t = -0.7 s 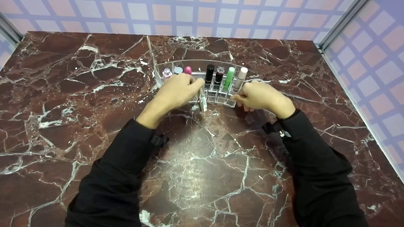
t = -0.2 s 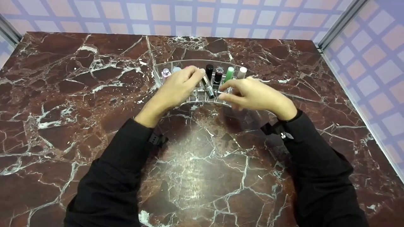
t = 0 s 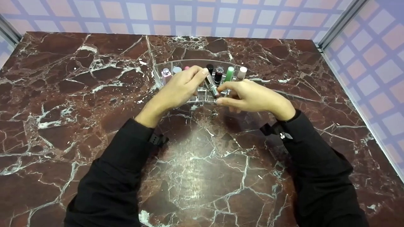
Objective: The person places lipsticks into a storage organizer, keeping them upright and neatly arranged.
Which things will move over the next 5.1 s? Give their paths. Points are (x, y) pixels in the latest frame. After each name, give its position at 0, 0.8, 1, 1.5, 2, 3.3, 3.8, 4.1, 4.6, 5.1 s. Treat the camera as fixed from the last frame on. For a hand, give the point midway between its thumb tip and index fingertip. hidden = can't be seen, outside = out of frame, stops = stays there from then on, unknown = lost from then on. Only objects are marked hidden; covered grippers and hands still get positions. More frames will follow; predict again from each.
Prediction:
silver lipstick with clear cap: (211, 85) (213, 87) (213, 87) (212, 88) (211, 88) (210, 93) (210, 91) (210, 87) (205, 74) (200, 73)
left hand: (205, 73) (209, 74) (208, 74) (208, 74) (209, 74) (212, 74) (212, 74) (212, 72) (206, 64) (199, 62)
right hand: (216, 96) (216, 98) (215, 98) (214, 99) (215, 99) (213, 107) (212, 105) (213, 102) (226, 99) (228, 99)

